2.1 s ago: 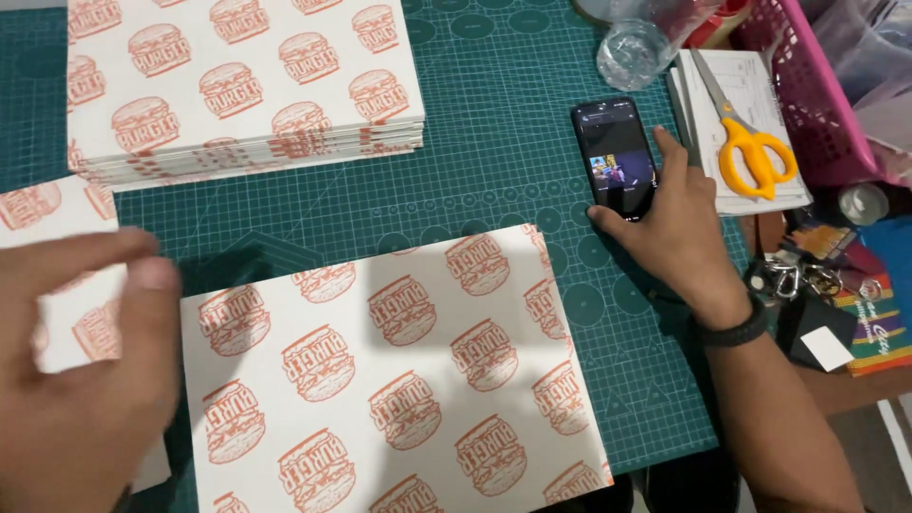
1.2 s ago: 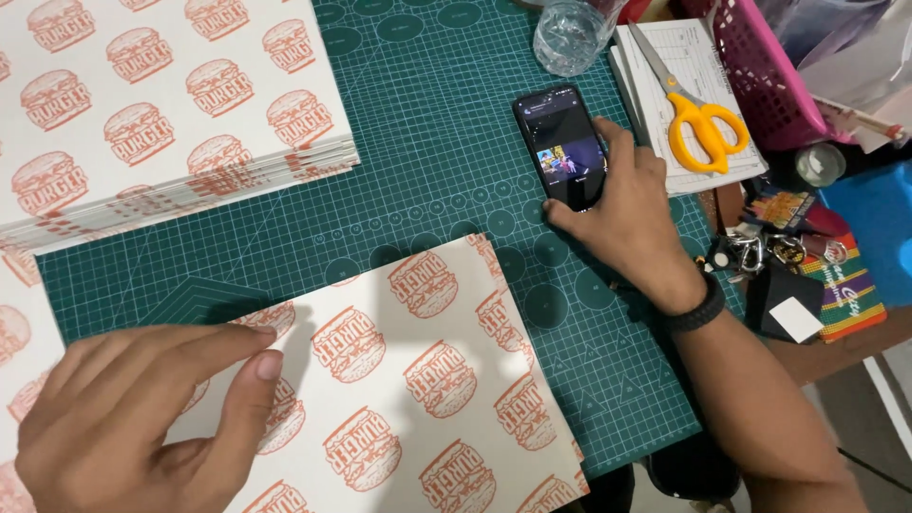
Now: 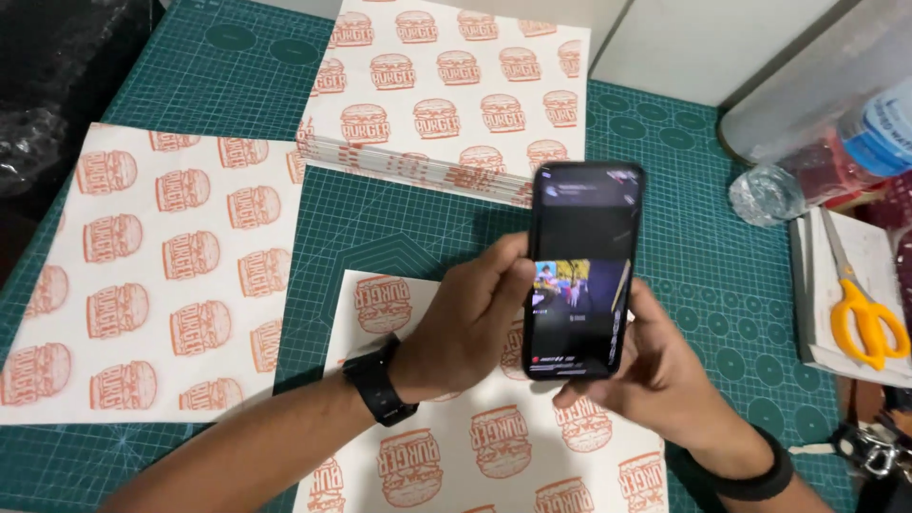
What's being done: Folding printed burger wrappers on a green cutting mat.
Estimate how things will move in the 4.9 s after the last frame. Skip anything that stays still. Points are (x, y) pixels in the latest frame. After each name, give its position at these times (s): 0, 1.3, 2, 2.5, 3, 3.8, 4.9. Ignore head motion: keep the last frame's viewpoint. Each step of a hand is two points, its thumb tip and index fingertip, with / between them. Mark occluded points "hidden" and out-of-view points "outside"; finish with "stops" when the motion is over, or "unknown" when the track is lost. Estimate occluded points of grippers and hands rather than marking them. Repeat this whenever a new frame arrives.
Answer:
black smartphone: (581, 271) (608, 295) (617, 289) (615, 278) stops
left hand: (529, 266)/(541, 266) (566, 306)/(582, 281) (562, 330)/(570, 241) (564, 338)/(564, 225) (563, 336)/(564, 228) (557, 351)/(565, 227) (569, 340)/(565, 228)
right hand: (584, 386)/(585, 283) (601, 363)/(600, 303) (602, 364)/(608, 288) (619, 366)/(603, 282) (601, 367)/(600, 294) (597, 367)/(593, 301) (592, 370)/(595, 297)

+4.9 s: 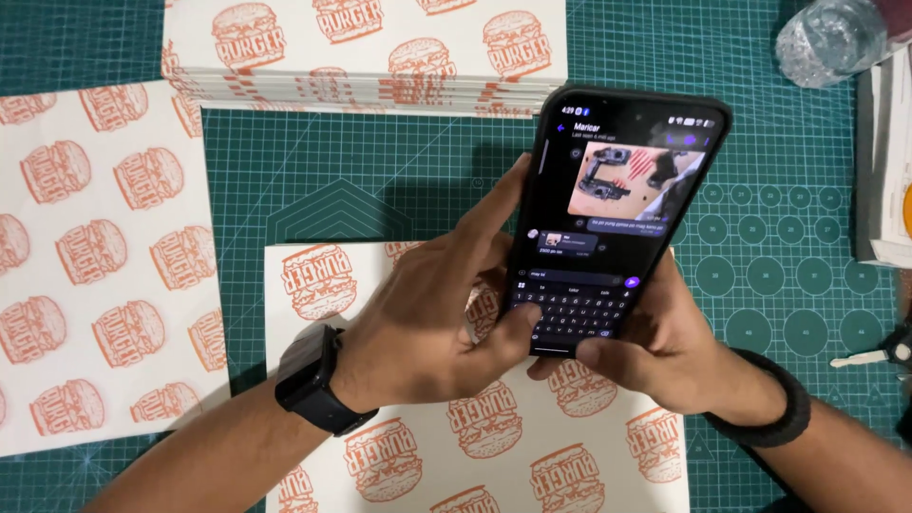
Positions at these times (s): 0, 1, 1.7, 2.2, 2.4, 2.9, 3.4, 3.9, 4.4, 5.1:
left hand: (540, 323)/(522, 164) (528, 334)/(520, 162) (526, 339)/(522, 163) (528, 330)/(527, 166) (521, 335)/(526, 168) (525, 336)/(527, 167) (539, 338)/(524, 168) (534, 325)/(522, 169) (530, 328)/(518, 169) (542, 327)/(518, 169)
right hand: (580, 345)/(582, 243) (588, 349)/(598, 236) (609, 328)/(602, 222) (571, 356)/(597, 223) (575, 356)/(595, 231) (607, 338)/(595, 231) (579, 351)/(595, 236) (580, 355)/(591, 237) (581, 360)/(586, 243) (579, 361)/(574, 247)

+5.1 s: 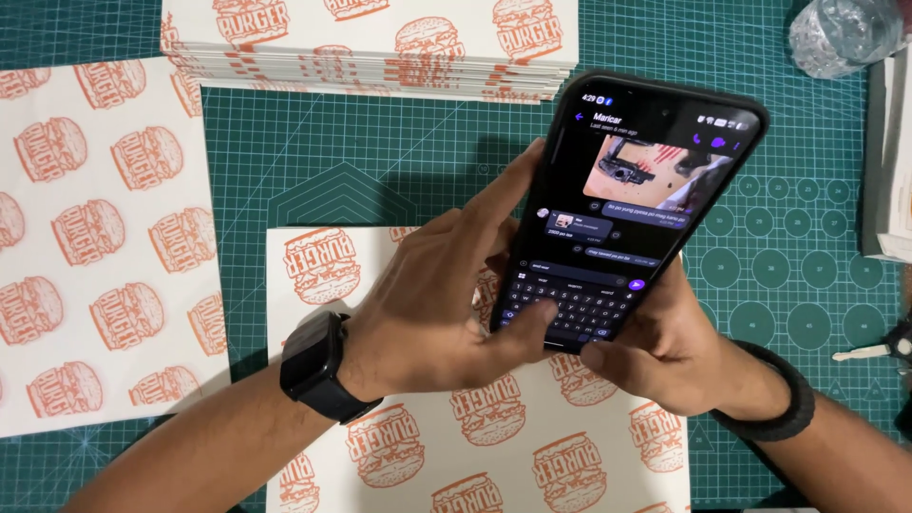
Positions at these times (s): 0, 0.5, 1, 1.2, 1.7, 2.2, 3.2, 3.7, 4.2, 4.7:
black smartphone: (618, 215) (626, 216) (631, 219) (628, 220) (621, 224) (618, 224) outside (788, 177) stops
left hand: (552, 313)/(532, 150) (530, 325)/(543, 158) (538, 336)/(545, 166) (535, 326)/(538, 159) (534, 311)/(538, 163) (538, 294)/(530, 163) (545, 290)/(569, 205) (546, 299)/(573, 237) (551, 297)/(573, 235) (591, 271)/(590, 207)
right hand: (586, 349)/(583, 234) (590, 337)/(606, 229) (656, 285)/(594, 207) (630, 327)/(591, 223) (565, 353)/(582, 231) (594, 350)/(602, 218) outside (821, 166)/(823, 176) (805, 219)/(825, 208) (635, 325)/(653, 300)

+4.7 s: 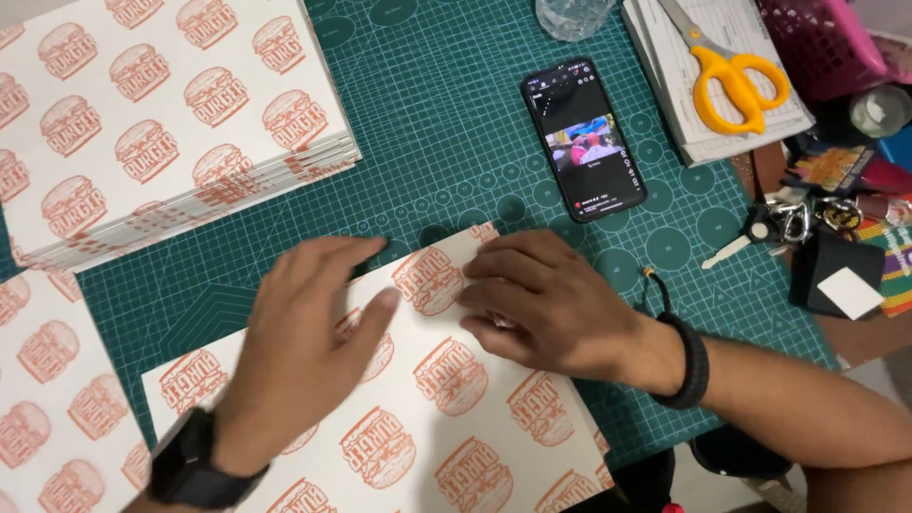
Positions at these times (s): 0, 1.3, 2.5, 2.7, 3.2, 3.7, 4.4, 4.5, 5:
thin stack of burger wrappers: (378, 413) (367, 399) stops
left hand: (393, 297)/(383, 241) (407, 283)/(415, 285) (424, 274)/(435, 278) (412, 280)/(433, 289) (408, 276)/(432, 286) (410, 277)/(423, 261) (409, 284)/(435, 287) (405, 287)/(429, 289) (417, 281)/(425, 274)
right hand: (461, 323)/(466, 295) (489, 273)/(505, 224) (495, 263)/(511, 212) (494, 274)/(510, 232) (500, 271)/(505, 248) (505, 260)/(529, 206) (485, 258)/(499, 228) (498, 265)/(510, 233) (504, 260)/(518, 221)

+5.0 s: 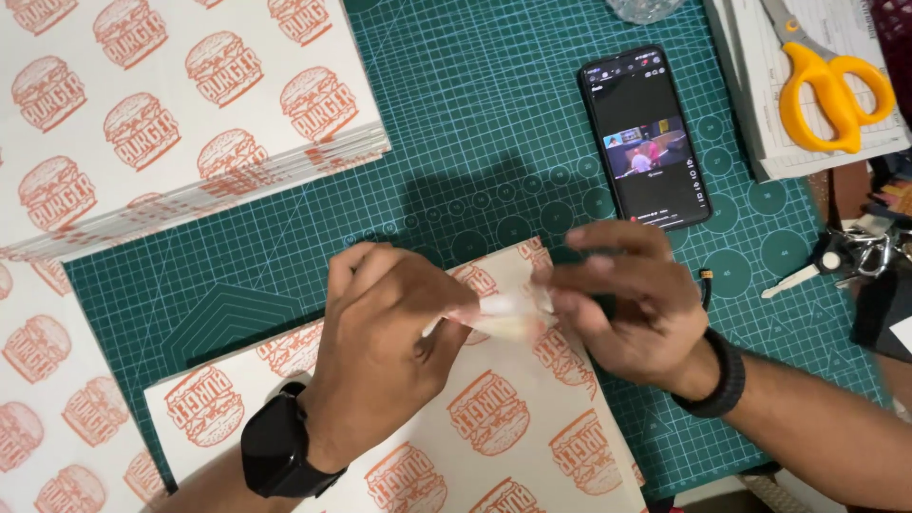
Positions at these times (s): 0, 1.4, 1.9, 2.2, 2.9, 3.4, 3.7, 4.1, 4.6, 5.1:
left hand: (453, 309)/(466, 308) (447, 312)/(475, 331) (445, 311)/(476, 328) (441, 312)/(471, 326) (451, 309)/(462, 309) (450, 309)/(474, 326) stops
right hand: (554, 292)/(582, 257) (540, 302)/(548, 283) (533, 278)/(556, 248) (548, 313)/(564, 298) (555, 294)/(565, 266) (566, 318)/(566, 302) (533, 283)/(552, 239) (568, 323)/(572, 297) (538, 314)/(551, 289) (527, 285)/(543, 250)

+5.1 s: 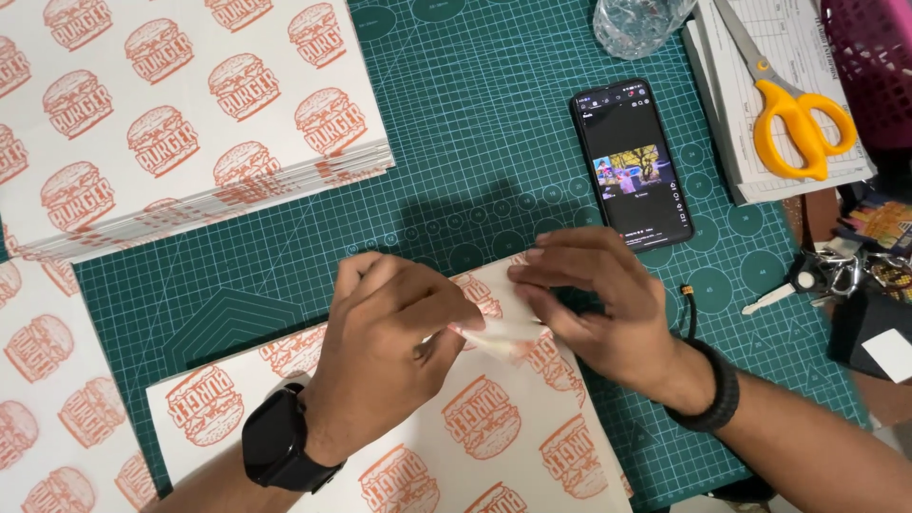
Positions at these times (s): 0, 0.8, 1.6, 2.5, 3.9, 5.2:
left hand: (448, 314)/(473, 330) (442, 317)/(472, 330) (445, 318)/(464, 311) (438, 322)/(473, 330) (454, 320)/(479, 316) (442, 316)/(468, 324)
right hand: (520, 293)/(536, 259) (534, 321)/(549, 292) (533, 288)/(549, 254) (522, 311)/(542, 287) (528, 289)/(540, 254) (537, 319)/(552, 296)

